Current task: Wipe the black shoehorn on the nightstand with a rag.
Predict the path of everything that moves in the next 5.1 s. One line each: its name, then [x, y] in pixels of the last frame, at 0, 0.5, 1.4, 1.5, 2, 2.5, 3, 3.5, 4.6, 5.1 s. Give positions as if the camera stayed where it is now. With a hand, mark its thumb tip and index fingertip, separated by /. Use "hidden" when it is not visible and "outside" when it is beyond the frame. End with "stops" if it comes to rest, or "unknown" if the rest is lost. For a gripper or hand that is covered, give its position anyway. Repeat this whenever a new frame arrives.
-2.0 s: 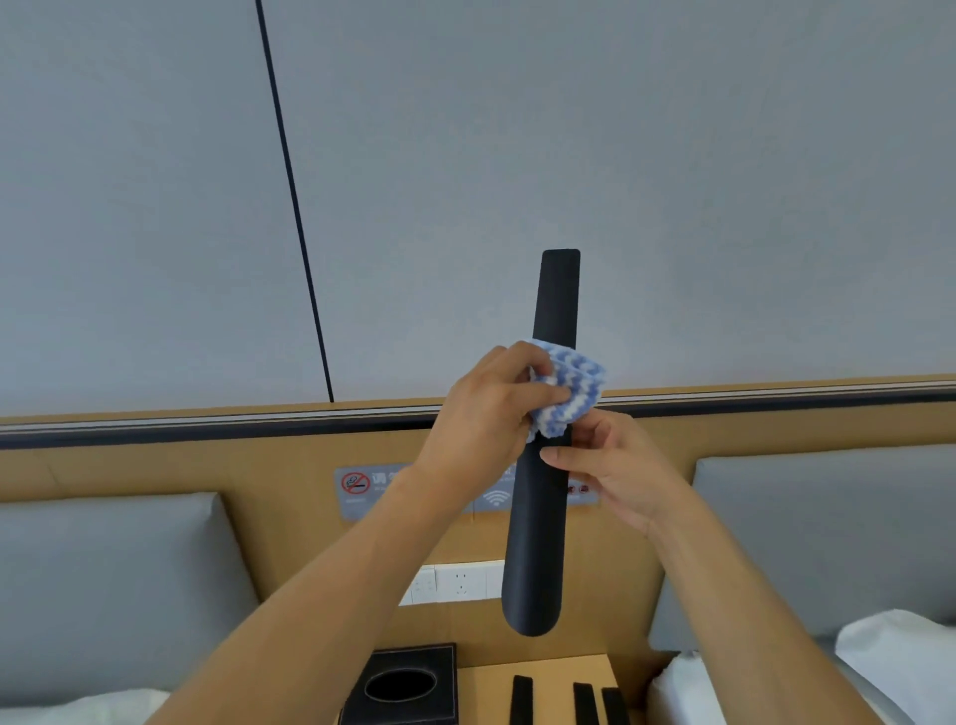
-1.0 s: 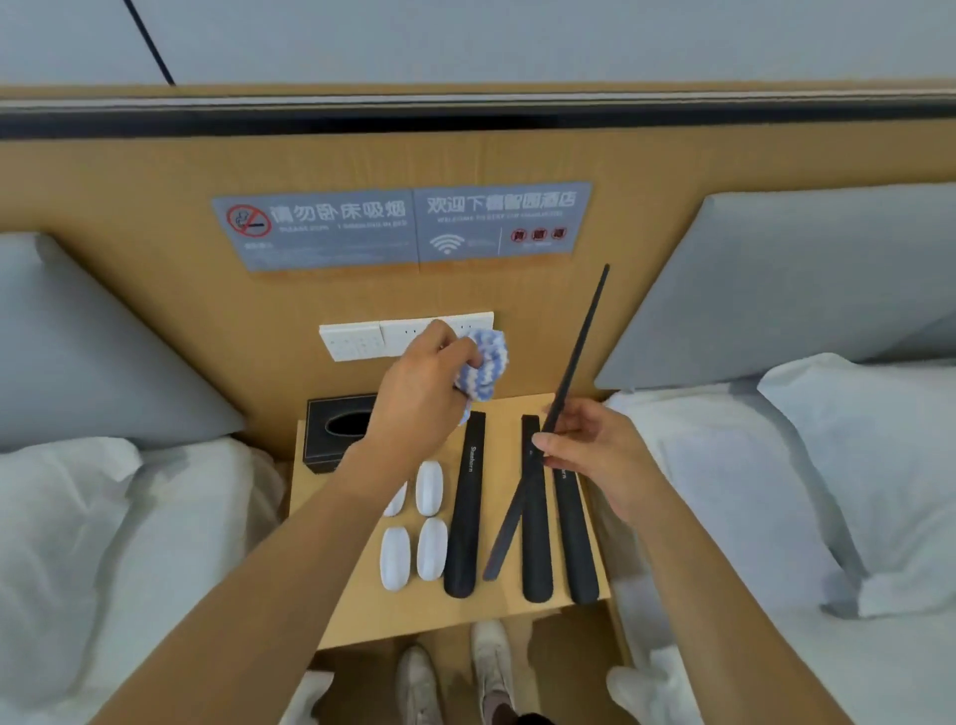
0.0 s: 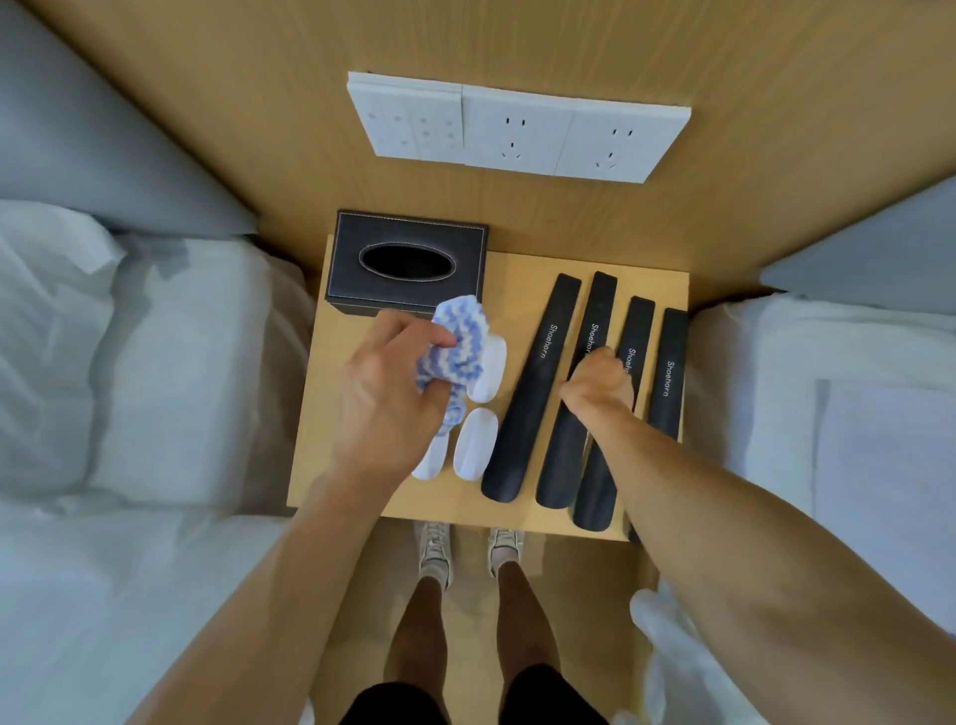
blue and white striped rag: [456, 347] [440, 374] hidden hidden hidden hidden hidden hidden hidden hidden
left hand: [438, 379]/[446, 343] [432, 354]/[451, 314] [313, 155]/[307, 186] [259, 117]/[257, 117] [464, 143]/outside unknown
right hand: [576, 389]/[598, 366] [558, 341]/[560, 300] [548, 284]/[492, 225] [588, 212]/[510, 172] unknown

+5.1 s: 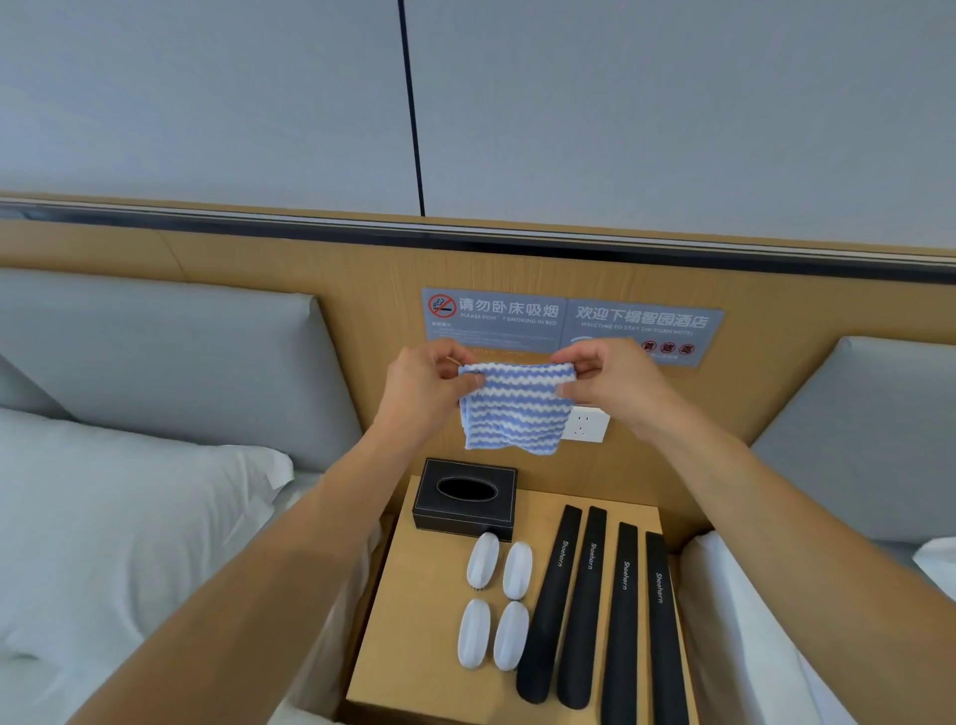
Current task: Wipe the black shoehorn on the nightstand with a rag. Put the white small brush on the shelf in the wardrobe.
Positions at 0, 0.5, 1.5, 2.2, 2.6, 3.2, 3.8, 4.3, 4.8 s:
blue and white striped rag: [515, 405] [475, 428] [393, 568] [410, 546] [421, 534] [441, 541] [441, 541] [441, 541] hidden
small white brush: [482, 561] [482, 561] [482, 561] [482, 561] [482, 561] [483, 551] [631, 419] [858, 473] hidden
small white brush: [517, 570] [517, 570] [517, 570] [517, 570] [517, 570] [520, 568] [700, 448] outside hidden
left hand: [481, 376]/[475, 372] [447, 378]/[437, 386] [388, 597]/[396, 570] [436, 589]/[437, 553] [445, 573]/[444, 538] [486, 553]/[481, 542] [634, 416]/[630, 400] [880, 492]/[884, 455] unknown
right hand: [558, 395]/[551, 364] [521, 387]/[522, 393] [442, 596]/[434, 572] [490, 556]/[486, 547] [515, 559]/[520, 545] [516, 558]/[529, 552] [699, 448]/[710, 433] [944, 566]/outside unknown

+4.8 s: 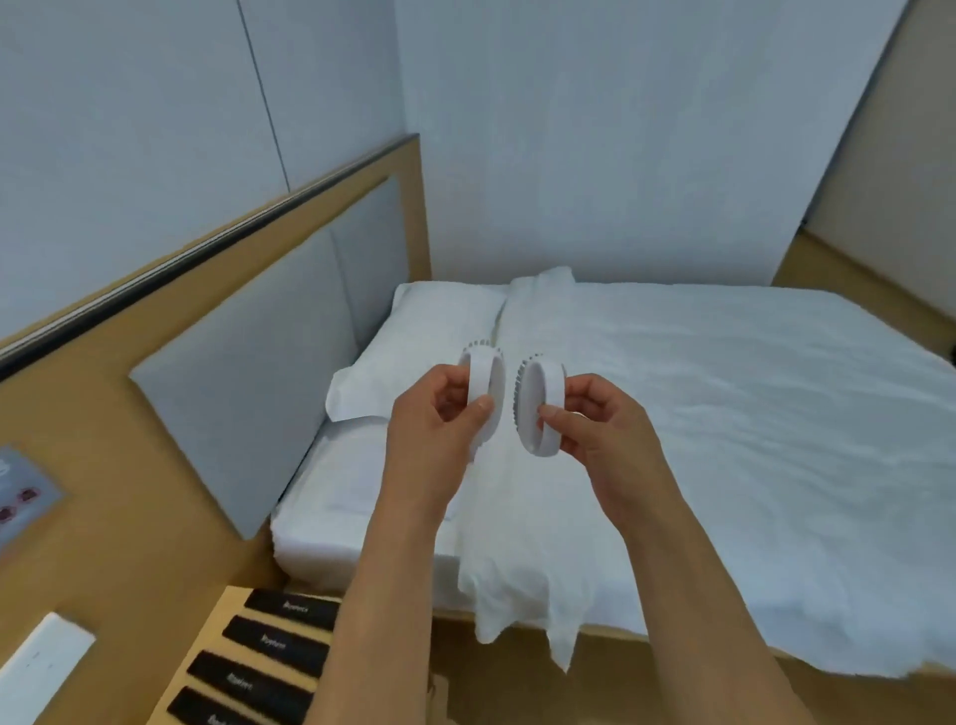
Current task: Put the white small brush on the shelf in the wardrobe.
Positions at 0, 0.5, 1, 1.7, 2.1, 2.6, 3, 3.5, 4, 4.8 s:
small white brush: [481, 392] outside outside outside outside outside hidden outside outside outside
small white brush: [539, 405] outside outside outside outside outside hidden outside outside outside
left hand: [488, 400]/[489, 385] outside outside outside outside outside unknown
right hand: [544, 416]/[546, 400] outside outside outside outside unknown

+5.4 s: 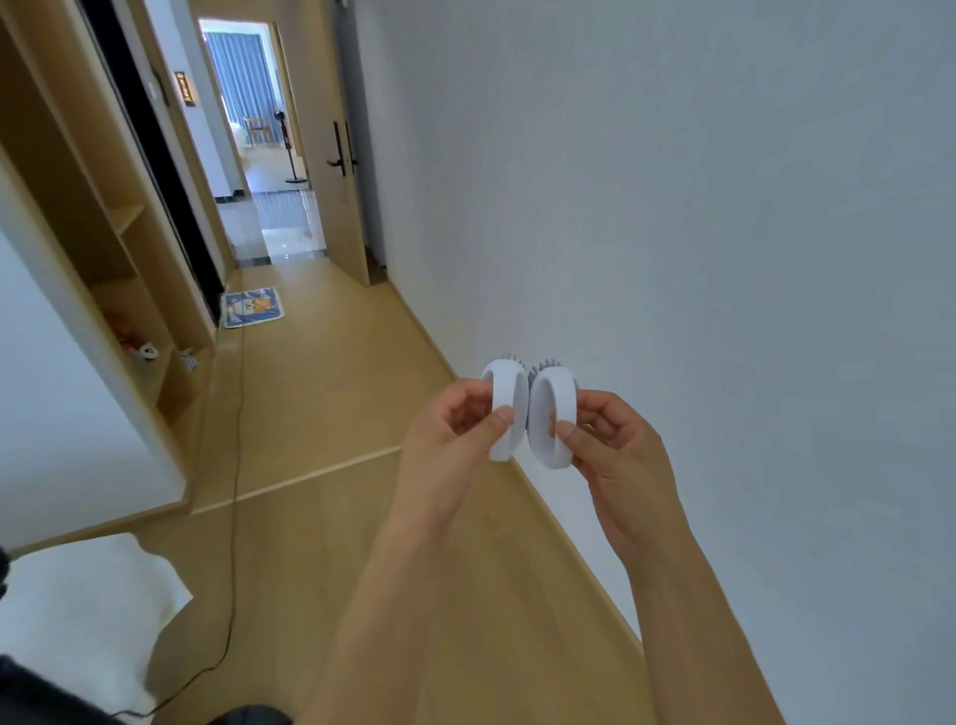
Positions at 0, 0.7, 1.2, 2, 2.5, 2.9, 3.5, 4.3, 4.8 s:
small white brush: [506, 408] [405, 253] [389, 230] [334, 189] [309, 161] [295, 165] [234, 154] [142, 156] [92, 158]
small white brush: [553, 416] [429, 259] [407, 236] [349, 192] [321, 164] [306, 167] [244, 158] [148, 157] [98, 159]
left hand: [508, 409]/[512, 391] [405, 254]/[403, 245] [389, 231]/[389, 224] [335, 190]/[335, 184] [309, 162]/[308, 158] [296, 165]/[294, 161] [234, 154]/[231, 148] [144, 155]/[135, 150] [94, 158]/[83, 152]
right hand: [560, 428]/[561, 397] [432, 262]/[431, 249] [410, 237]/[409, 228] [350, 192]/[349, 184] [323, 166]/[320, 160] [309, 168]/[305, 162] [247, 158]/[243, 153] [149, 158]/[142, 154] [100, 162]/[90, 155]

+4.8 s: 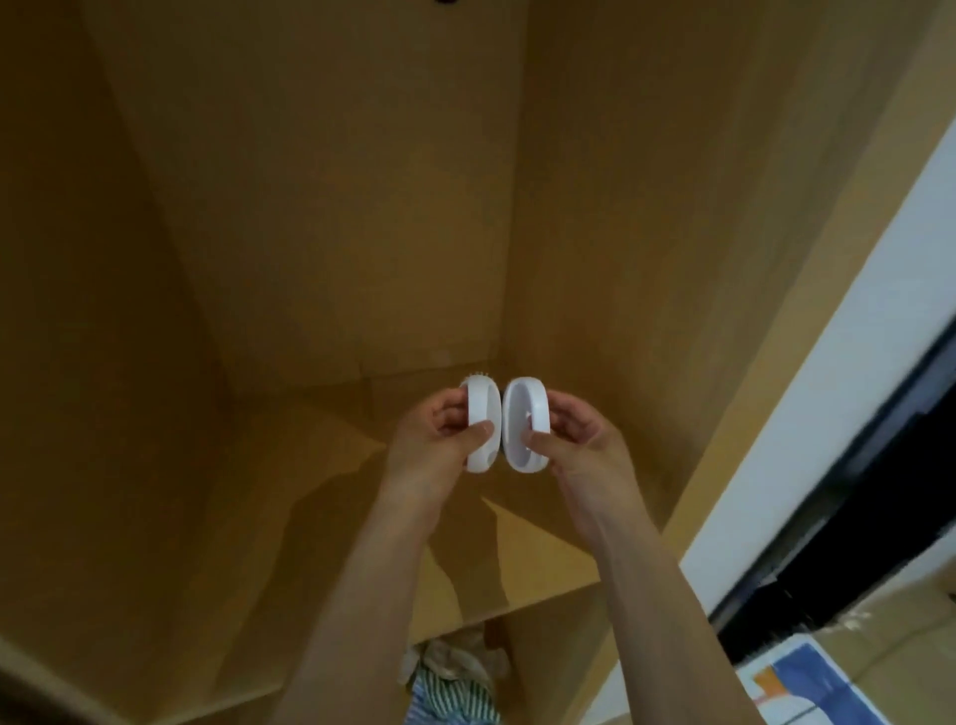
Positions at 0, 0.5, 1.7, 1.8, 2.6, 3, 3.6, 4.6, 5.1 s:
small white brush: [482, 423] [443, 358] [487, 365] [489, 361] [451, 365] [457, 367] [458, 364] [482, 381] [509, 400]
small white brush: [526, 425] [479, 353] hidden hidden [481, 362] stops
left hand: [493, 423]/[482, 390] [444, 341]/[442, 342] [488, 371]/[476, 350] [485, 371]/[475, 348] [451, 379]/[439, 342] [461, 372]/[450, 341] [463, 379]/[450, 336] [408, 302]/[386, 271] [406, 469]/[356, 416]
right hand: [520, 437]/[532, 395] [473, 342]/[478, 335] [493, 360]/[490, 356] [492, 369]/[484, 365] [488, 385]/[483, 392] [489, 385]/[486, 392] [486, 388]/[486, 387] [435, 325]/[439, 291] [435, 453]/[423, 402]

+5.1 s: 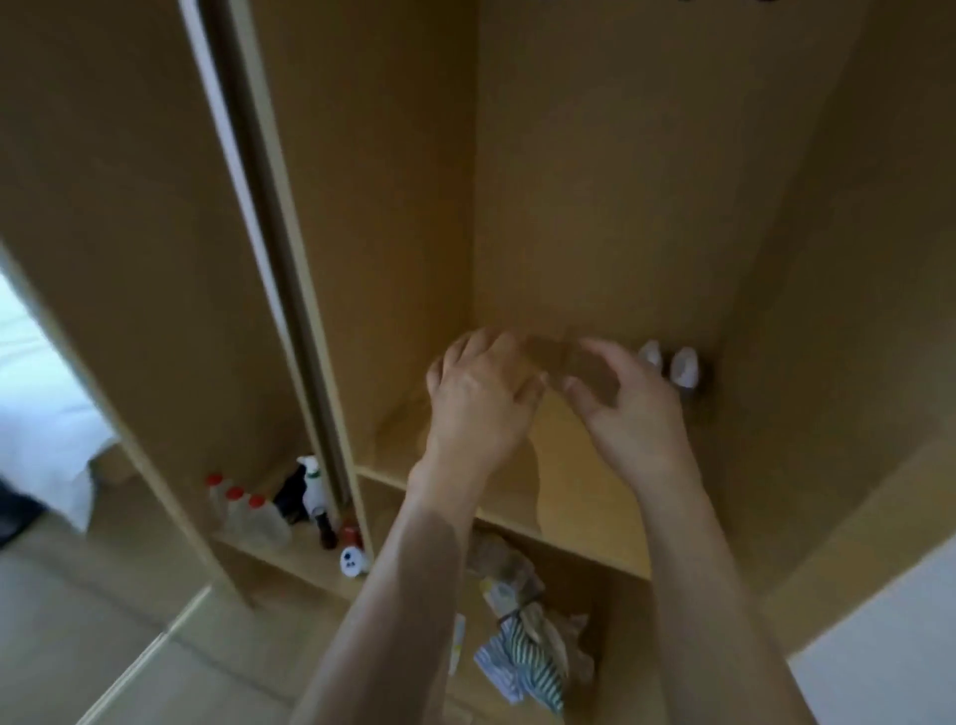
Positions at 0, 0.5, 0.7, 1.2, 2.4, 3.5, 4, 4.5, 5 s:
left hand: [541, 369]/[525, 322] [102, 512]/[68, 451] outside unknown
right hand: [569, 371]/[578, 335] [166, 479]/[184, 414] outside outside outside outside outside outside outside

